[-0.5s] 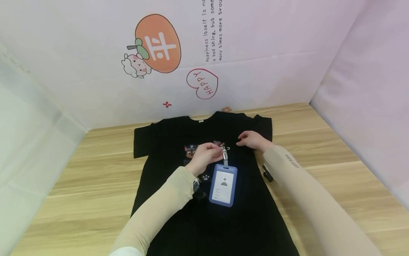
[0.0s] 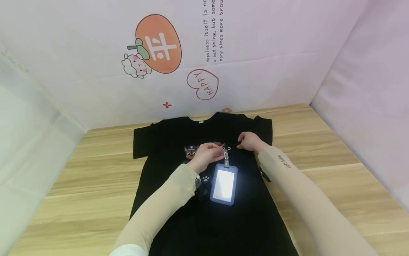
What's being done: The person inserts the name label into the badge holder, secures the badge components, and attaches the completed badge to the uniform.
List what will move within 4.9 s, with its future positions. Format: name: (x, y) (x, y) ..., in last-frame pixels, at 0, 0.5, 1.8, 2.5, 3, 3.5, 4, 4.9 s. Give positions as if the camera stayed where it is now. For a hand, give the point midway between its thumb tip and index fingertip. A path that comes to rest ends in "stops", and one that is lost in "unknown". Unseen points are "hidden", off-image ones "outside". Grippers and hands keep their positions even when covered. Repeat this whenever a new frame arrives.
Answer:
blue badge holder with clip and pin: (224, 184) (224, 182) (228, 180) (232, 177) stops
left hand: (226, 149) (227, 148) (236, 147) (237, 145) stops

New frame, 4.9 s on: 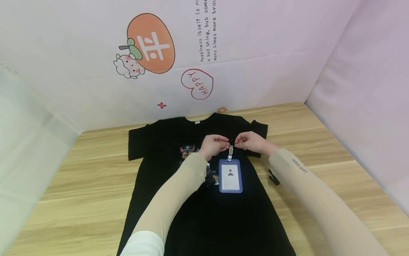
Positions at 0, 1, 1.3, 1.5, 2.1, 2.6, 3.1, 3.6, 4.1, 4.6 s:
blue badge holder with clip and pin: (230, 176) (233, 176) (233, 176) (236, 176) (249, 174) (248, 176) (237, 179) (228, 180) stops
left hand: (232, 142) (233, 144) (233, 144) (233, 144) (234, 146) (233, 147) (234, 145) (231, 146) (222, 147) (207, 156)
right hand: (240, 145) (241, 142) (239, 142) (240, 141) (241, 140) (241, 141) (240, 145) (241, 146) (244, 144) (246, 150)

